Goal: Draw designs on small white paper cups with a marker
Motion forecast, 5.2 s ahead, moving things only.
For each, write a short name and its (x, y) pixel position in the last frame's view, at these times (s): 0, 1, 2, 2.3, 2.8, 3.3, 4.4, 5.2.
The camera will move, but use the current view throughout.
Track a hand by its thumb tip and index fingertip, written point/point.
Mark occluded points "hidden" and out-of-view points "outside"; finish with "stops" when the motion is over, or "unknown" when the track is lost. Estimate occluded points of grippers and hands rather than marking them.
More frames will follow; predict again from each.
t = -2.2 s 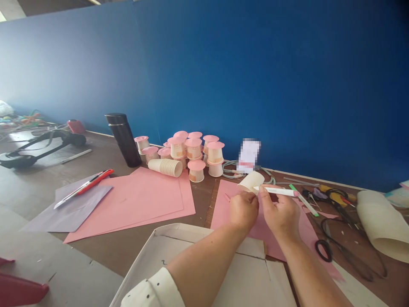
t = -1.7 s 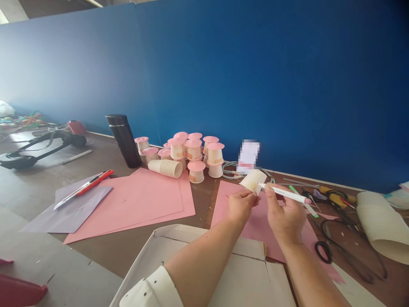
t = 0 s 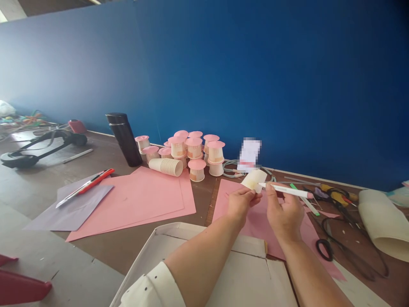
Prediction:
white marker with pink end: (286, 190) (276, 191) (280, 190) (281, 190) (284, 191) (277, 191) (275, 188) (284, 191)
left hand: (260, 189)/(260, 192) (259, 189)/(261, 192) (258, 194)/(260, 200) (257, 195)/(260, 201) (259, 190)/(260, 193) (262, 191)/(261, 190) stops

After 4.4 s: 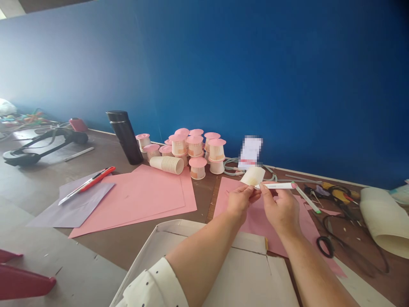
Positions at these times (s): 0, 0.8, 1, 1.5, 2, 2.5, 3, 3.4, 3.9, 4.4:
white marker with pink end: (276, 186) (285, 188) (283, 188) (285, 187) (284, 188) (284, 187) (280, 187) stops
left hand: (256, 184)/(258, 187) (257, 185)/(259, 187) (258, 186)/(260, 188) (259, 186)/(261, 189) (265, 190)/(264, 195) (262, 193)/(262, 200) (261, 191)/(262, 197) (260, 191)/(262, 199) (260, 189)/(262, 195) (261, 187)/(262, 192)

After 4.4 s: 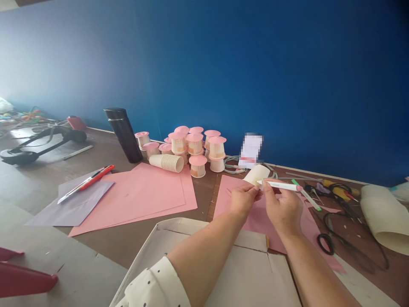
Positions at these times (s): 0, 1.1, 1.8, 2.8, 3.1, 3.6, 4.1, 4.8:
white marker with pink end: (280, 185) (279, 185) (280, 185) (284, 184) (280, 184) (294, 186) (279, 185) (274, 184)
left hand: (262, 185)/(262, 190) (261, 185)/(263, 187) (262, 186)/(262, 194) (259, 185)/(260, 187) (259, 185)/(260, 189) (254, 184)/(255, 186) stops
right hand: (265, 183)/(264, 181) (266, 183)/(265, 179) (265, 184)/(266, 181) (268, 183)/(269, 181) (265, 184)/(267, 182) (275, 181)/(275, 179) (265, 184)/(266, 183) (261, 185)/(263, 184)

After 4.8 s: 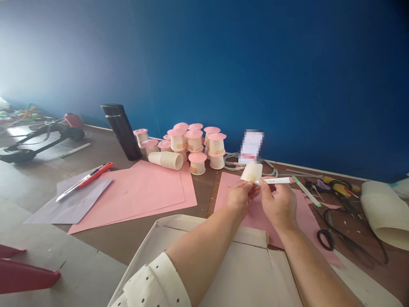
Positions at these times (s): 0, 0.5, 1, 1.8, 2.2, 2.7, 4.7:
small white paper cup: (252, 173) (254, 173) (256, 174) (256, 175) (254, 176) (254, 175) (272, 175)
white marker with pink end: (275, 181) (288, 181) (286, 181) (281, 180) (278, 180) (288, 182) (298, 189)
left hand: (254, 181)/(256, 182) (253, 181)/(255, 182) (255, 183)/(258, 184) (257, 182)/(258, 185) (257, 183)/(257, 187) (253, 183)/(256, 184) (269, 182)/(271, 184)
right hand: (262, 182)/(263, 181) (272, 179)/(272, 177) (269, 180)/(270, 177) (266, 180)/(268, 178) (265, 181)/(265, 179) (271, 179)/(271, 177) (285, 175)/(279, 175)

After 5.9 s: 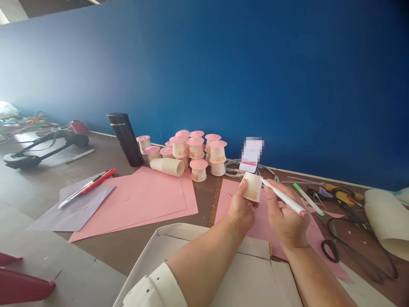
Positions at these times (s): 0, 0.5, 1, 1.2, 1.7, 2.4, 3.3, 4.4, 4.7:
white marker with pink end: (284, 198) (281, 197) (281, 196) (280, 195) (280, 194) (278, 194) (276, 196) stops
right hand: (269, 190)/(269, 180) (267, 190)/(265, 183) (267, 189)/(265, 183) (267, 189)/(265, 183) (266, 189)/(265, 183) (264, 189)/(264, 184) (261, 190)/(262, 185) stops

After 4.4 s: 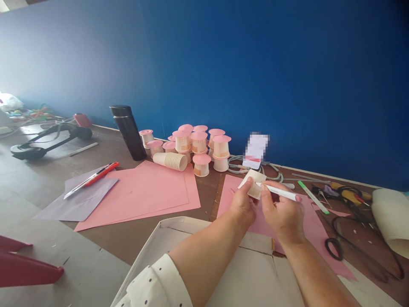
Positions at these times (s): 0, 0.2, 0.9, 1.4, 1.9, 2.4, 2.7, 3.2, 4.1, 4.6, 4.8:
white marker with pink end: (280, 192) (279, 191) (297, 193) (296, 193) (295, 192) (294, 192) (293, 192) (292, 191) (294, 190) (297, 190) (297, 190)
left hand: (252, 177)/(255, 179) (251, 177)/(254, 179) (255, 177)/(258, 176) (260, 181)/(257, 178) stops
right hand: (264, 187)/(264, 183) (263, 187)/(264, 183) (281, 183)/(282, 175) (277, 185)/(278, 178) (277, 186)/(276, 180) stops

